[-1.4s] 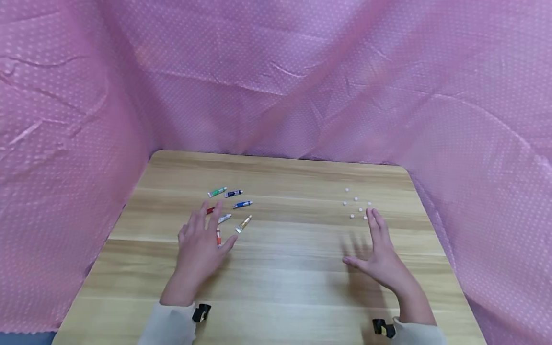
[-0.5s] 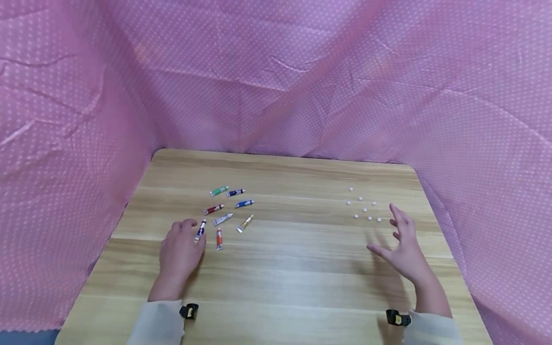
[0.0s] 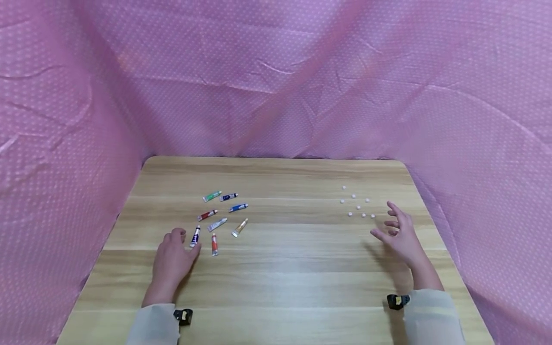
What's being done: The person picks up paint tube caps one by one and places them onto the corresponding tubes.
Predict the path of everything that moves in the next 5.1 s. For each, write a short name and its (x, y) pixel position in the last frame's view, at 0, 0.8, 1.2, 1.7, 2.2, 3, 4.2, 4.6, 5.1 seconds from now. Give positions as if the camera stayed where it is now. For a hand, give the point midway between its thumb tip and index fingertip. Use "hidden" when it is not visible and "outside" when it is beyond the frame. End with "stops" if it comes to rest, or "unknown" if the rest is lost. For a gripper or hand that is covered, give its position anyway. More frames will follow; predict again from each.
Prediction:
small white cap: (373, 216) (373, 216) (373, 216) (374, 215) (375, 215) (376, 216) (383, 213) (387, 210) (383, 206)

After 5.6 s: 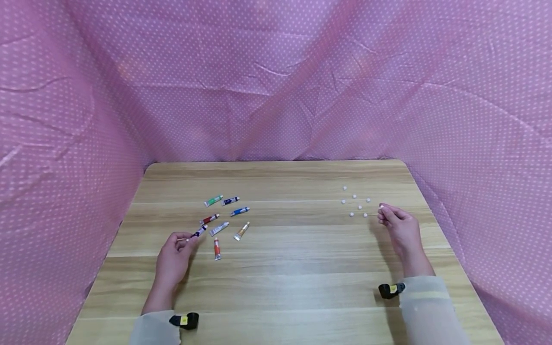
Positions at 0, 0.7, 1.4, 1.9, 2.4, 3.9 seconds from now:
purple paint tube: (198, 233) (206, 234) (216, 237) (219, 236) (222, 235) (229, 234)
small white cap: (381, 206) (373, 209) (359, 213) (352, 214) (349, 216) (333, 217)
left hand: (192, 234) (199, 236) (209, 239) (211, 238) (214, 237) (222, 236)
right hand: (376, 206) (368, 209) (354, 213) (348, 213) (343, 216) (328, 217)

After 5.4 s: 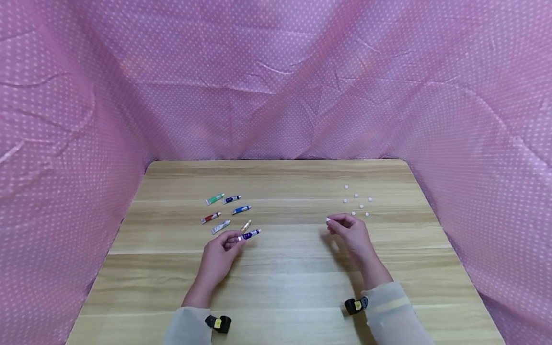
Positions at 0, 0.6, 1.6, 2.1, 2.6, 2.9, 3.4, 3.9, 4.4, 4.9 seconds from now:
purple paint tube: (249, 235) (258, 237) (266, 238) (268, 237) (272, 239) (274, 239) (276, 239) stops
small white cap: (328, 220) (324, 222) (313, 226) (307, 226) (302, 229) (299, 230) (296, 231) (292, 237) stops
left hand: (241, 237) (249, 238) (257, 241) (259, 240) (263, 241) (265, 241) (268, 241) stops
right hand: (323, 220) (320, 223) (309, 227) (304, 227) (299, 230) (295, 231) (291, 232) (288, 237) stops

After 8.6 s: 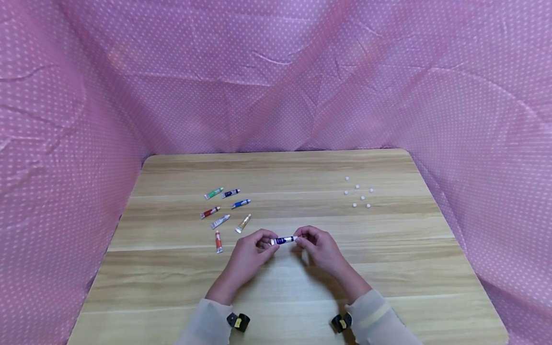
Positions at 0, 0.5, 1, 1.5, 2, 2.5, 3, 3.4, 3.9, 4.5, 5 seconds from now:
purple paint tube: (283, 241) (283, 239) (285, 239) (285, 232) (285, 231) (286, 228) (288, 226) (290, 224) (289, 218) (288, 211) (288, 205)
small white cap: (295, 239) (295, 238) (297, 236) (296, 229) (295, 230) (296, 227) (298, 224) (300, 222) (298, 215) (298, 209) (298, 203)
left hand: (275, 242) (275, 241) (280, 242) (279, 234) (280, 232) (281, 230) (282, 228) (283, 226) (283, 221) (281, 214) (281, 208)
right hand: (291, 239) (290, 239) (293, 237) (298, 231) (309, 226) (322, 220) (350, 206) (363, 202) (370, 201) stops

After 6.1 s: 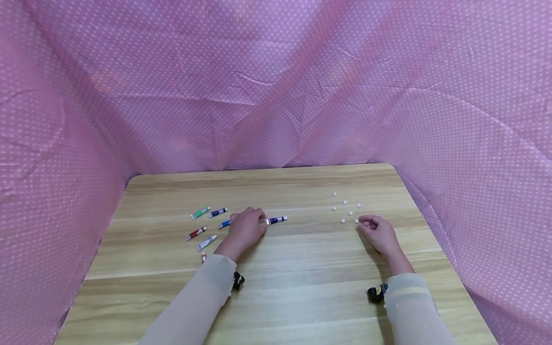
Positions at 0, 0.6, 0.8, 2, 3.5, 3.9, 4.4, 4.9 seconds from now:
left hand: (263, 222) (247, 220) (236, 221) (210, 256) (202, 257) (203, 255) stops

